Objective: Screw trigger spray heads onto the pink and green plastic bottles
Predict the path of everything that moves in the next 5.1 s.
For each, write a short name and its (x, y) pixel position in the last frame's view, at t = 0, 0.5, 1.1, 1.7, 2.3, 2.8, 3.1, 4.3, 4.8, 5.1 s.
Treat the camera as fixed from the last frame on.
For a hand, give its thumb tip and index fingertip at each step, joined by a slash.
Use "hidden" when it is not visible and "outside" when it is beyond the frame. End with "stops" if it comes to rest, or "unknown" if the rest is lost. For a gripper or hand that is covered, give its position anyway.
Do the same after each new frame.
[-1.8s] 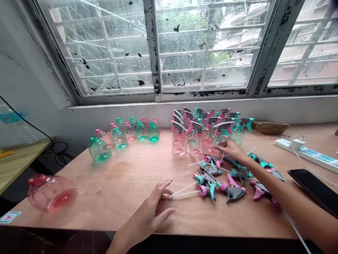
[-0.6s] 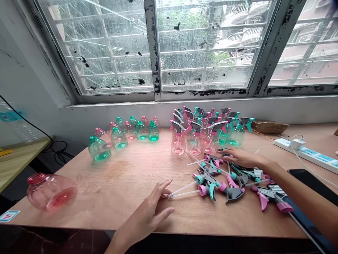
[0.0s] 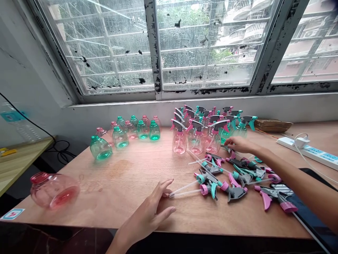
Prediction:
green plastic bottle: (155, 131) (155, 131) (155, 131) (155, 131) (159, 145) (164, 188) (171, 190) (191, 203) stops
teal and grey trigger spray head: (230, 147) (230, 148) (245, 164) (239, 201) (239, 197) (237, 200) (231, 202) (227, 209) stops
left hand: (172, 208)/(174, 180) (172, 209)/(174, 180) (171, 205)/(174, 180) (155, 126)/(152, 122) (160, 149)/(158, 140) (155, 199)/(165, 184) (165, 201)/(164, 179) (182, 225)/(170, 179) (180, 225)/(169, 179) (182, 224)/(173, 181)
right hand: (225, 147)/(225, 146) (226, 150)/(224, 148) (243, 164)/(238, 160) (237, 198)/(233, 185) (237, 194)/(235, 187) (235, 200)/(233, 189) (229, 200)/(228, 192) (215, 205)/(210, 194) (213, 208)/(211, 201) (213, 208)/(212, 201)

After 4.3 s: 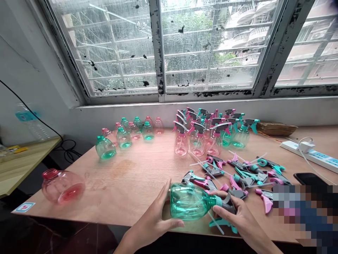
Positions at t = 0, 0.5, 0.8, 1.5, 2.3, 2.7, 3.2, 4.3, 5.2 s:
left hand: (182, 224)/(170, 179) (180, 224)/(170, 179) (181, 224)/(173, 181) (181, 226)/(174, 179) (181, 231)/(173, 181) (181, 223)/(172, 179) (183, 240)/(172, 181) (184, 235)/(171, 179) (181, 228)/(171, 179)
right hand: (214, 205)/(210, 195) (212, 208)/(211, 202) (212, 208)/(211, 202) (214, 208)/(212, 202) (212, 212)/(211, 204) (212, 211)/(211, 203) (212, 214)/(211, 205) (212, 212)/(211, 203) (213, 211)/(211, 203)

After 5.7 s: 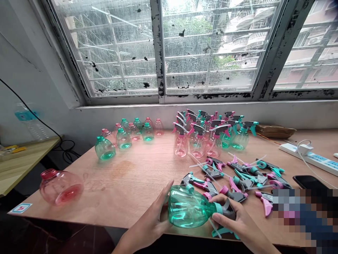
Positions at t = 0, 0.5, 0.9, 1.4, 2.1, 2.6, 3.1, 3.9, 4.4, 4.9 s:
left hand: (178, 222)/(173, 181) (180, 232)/(173, 183) (180, 232)/(177, 184) (181, 226)/(178, 185) (179, 224)/(178, 188) (178, 231)/(179, 187) (175, 229)/(173, 182) (174, 221)/(172, 181) (174, 219)/(173, 183) (173, 212)/(174, 182)

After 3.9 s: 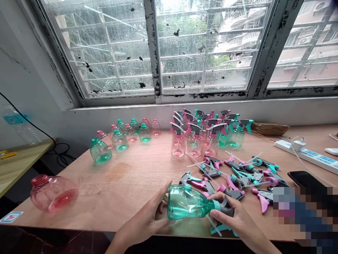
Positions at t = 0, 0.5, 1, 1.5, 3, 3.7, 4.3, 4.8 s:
left hand: (172, 223)/(169, 182) (172, 221)/(171, 184) (171, 214)/(171, 184) (175, 235)/(175, 187) (171, 218)/(171, 182) (173, 224)/(170, 182) (173, 221)/(167, 180) (171, 212)/(166, 179)
right hand: (210, 210)/(211, 204) (211, 210)/(209, 203) (211, 211)/(209, 203) (211, 210)/(209, 203) (211, 209)/(210, 203) (210, 210)/(209, 203) (208, 208)/(208, 201) (208, 204)/(206, 198)

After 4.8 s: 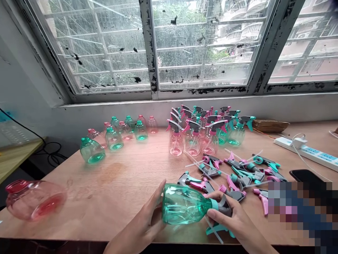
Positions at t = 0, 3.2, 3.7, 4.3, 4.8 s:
left hand: (168, 219)/(162, 181) (178, 233)/(164, 181) (180, 230)/(165, 178) (179, 229)/(166, 179) (178, 223)/(167, 177)

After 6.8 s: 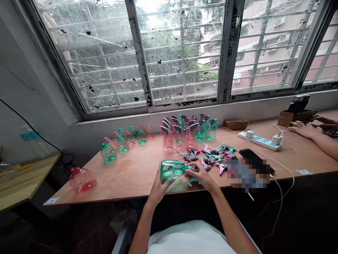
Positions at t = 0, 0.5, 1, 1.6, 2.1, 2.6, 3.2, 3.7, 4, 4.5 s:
left hand: (175, 177)/(166, 162) (170, 168)/(170, 164) (172, 178)/(162, 162) (174, 181)/(163, 163) (173, 178)/(161, 162) (172, 178)/(162, 162) (173, 179)/(162, 162) stops

